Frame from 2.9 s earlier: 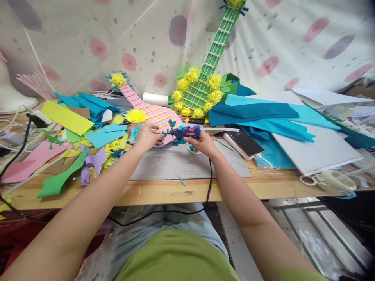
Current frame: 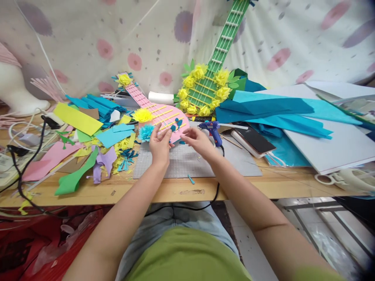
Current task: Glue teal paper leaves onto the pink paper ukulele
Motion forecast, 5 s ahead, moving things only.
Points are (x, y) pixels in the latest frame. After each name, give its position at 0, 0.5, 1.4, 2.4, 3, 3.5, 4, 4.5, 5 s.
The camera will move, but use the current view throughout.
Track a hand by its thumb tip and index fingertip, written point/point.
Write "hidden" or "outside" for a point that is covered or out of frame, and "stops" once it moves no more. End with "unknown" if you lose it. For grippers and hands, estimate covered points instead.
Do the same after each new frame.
teal paper leaf: hidden (171, 128) (176, 139) (168, 139) stops
left hand: (170, 129)/(161, 122) (171, 131)/(160, 126) (167, 139)/(167, 127) (164, 140)/(163, 128) (164, 139)/(163, 129) (164, 140)/(163, 129) (163, 138)/(162, 128) (157, 136)/(155, 126) (155, 137)/(154, 128)
right hand: (181, 136)/(185, 135) (169, 130)/(174, 132) (179, 141)/(178, 137) (171, 142)/(173, 136) (170, 139)/(173, 134) (170, 143)/(169, 135) (169, 142)/(169, 134) (189, 133)/(190, 131) (186, 143)/(182, 144)

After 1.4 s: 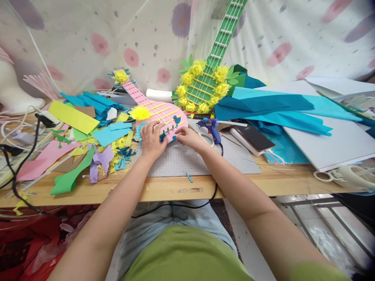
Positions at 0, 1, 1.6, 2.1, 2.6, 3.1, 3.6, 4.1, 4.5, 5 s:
teal paper leaf: (174, 137) (166, 137) stops
left hand: (165, 137)/(165, 125) (162, 138)/(161, 126) (161, 137)/(160, 127) (161, 138)/(160, 127) (160, 137)/(159, 126) (154, 134)/(152, 124) (152, 135)/(151, 126) (167, 141)/(171, 132) (185, 137)/(183, 131) (183, 133)/(184, 130)
right hand: (177, 139)/(176, 135) (169, 140)/(171, 134) (168, 137)/(171, 132) (168, 141)/(167, 133) (167, 140)/(167, 132) (187, 131)/(188, 129) (184, 141)/(180, 142) (185, 140)/(186, 139) (184, 133)/(185, 132) (183, 135)/(183, 135)

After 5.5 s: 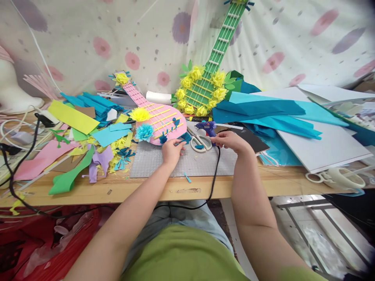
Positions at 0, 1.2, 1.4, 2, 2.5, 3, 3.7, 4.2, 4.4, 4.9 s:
teal paper leaf: (185, 141) (181, 141) (181, 140) (181, 141) (182, 139) (182, 139) (173, 129) (166, 125) (171, 123) (174, 142)
left hand: (185, 142)/(185, 142) (180, 141)/(181, 141) (179, 141)/(181, 142) (181, 142)/(182, 142) (182, 140)/(181, 141) (183, 139)/(180, 140) (172, 131)/(171, 130) (168, 128)/(166, 128) (164, 127)/(164, 124) (164, 144)/(167, 132)
right hand: (207, 139)/(215, 144) (199, 139)/(206, 143) (198, 140)/(206, 143) (198, 139)/(206, 142) (207, 129)/(208, 137) (204, 130)/(209, 132) (175, 132)/(176, 130) (166, 127)/(169, 127) (171, 124)/(173, 125) (174, 143)/(178, 138)

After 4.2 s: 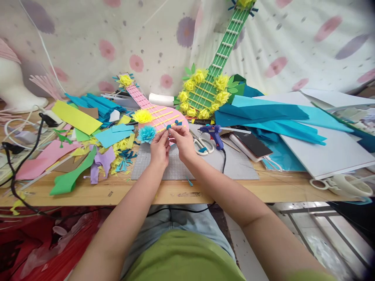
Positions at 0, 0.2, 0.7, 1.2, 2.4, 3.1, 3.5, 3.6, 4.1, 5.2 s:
teal paper leaf: (169, 127) (173, 126) (176, 144) (168, 145) (166, 146) (166, 144) stops
left hand: (171, 131)/(169, 130) (167, 129)/(167, 126) (166, 146)/(169, 134) (162, 141)/(168, 132) (163, 142)/(167, 133) (163, 145)/(169, 131) (165, 144)/(170, 130) (164, 144)/(171, 131) (158, 141)/(167, 128) (188, 156)/(186, 153)
right hand: (169, 129)/(172, 129) (174, 126)/(176, 128) (176, 146)/(180, 140) (169, 148)/(171, 145) (168, 146)/(167, 145) (169, 146)/(169, 142) (170, 145)/(175, 139) (170, 144)/(175, 138) (174, 140)/(180, 137) (202, 144)/(204, 144)

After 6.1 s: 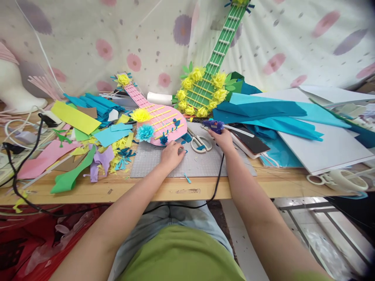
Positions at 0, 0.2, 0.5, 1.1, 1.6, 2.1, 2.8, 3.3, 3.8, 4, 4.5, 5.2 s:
blue hot glue gun: (215, 126) (217, 125) (215, 127) (206, 139) (205, 140) (206, 139) (206, 139) (215, 129) (211, 130) stops
teal paper leaf: (185, 151) (184, 150) (183, 146) (181, 145) (182, 143) (182, 144) (182, 144) (179, 139) (148, 135) (151, 140) stops
left hand: (184, 151)/(184, 149) (184, 152)/(184, 152) (183, 149)/(182, 145) (182, 148)/(176, 142) (183, 147)/(178, 143) (182, 147)/(178, 142) (183, 147)/(178, 142) (179, 140)/(173, 134) (146, 135)/(140, 126) (150, 142)/(144, 131) (153, 142)/(145, 133) (152, 142)/(145, 134)
right hand: (208, 130)/(211, 132) (208, 129)/(212, 131) (207, 131)/(208, 135) (201, 146)/(206, 148) (200, 146)/(205, 147) (200, 145)/(205, 146) (201, 146)/(206, 147) (206, 131)/(211, 136) (209, 137)/(219, 134) (204, 142)/(214, 142) (167, 145)/(167, 139) (168, 143)/(162, 137)

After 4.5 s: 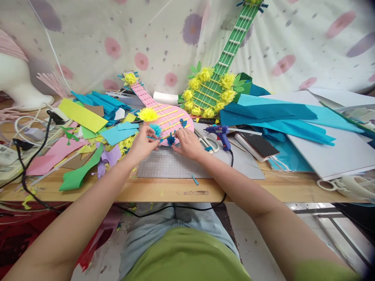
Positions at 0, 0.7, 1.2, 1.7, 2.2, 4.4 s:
teal paper leaf: (161, 140) (160, 141) (162, 142) (163, 143) (162, 143) (168, 144)
left hand: (161, 142)/(153, 133) (159, 142)/(153, 134) (161, 143)/(155, 134) (162, 144)/(157, 136) (161, 144)/(154, 135) (167, 139)/(165, 135)
right hand: (174, 145)/(175, 139) (175, 143)/(169, 137) (175, 139)/(170, 135) (177, 141)/(172, 135) (182, 141)/(180, 140) (172, 142)/(170, 142)

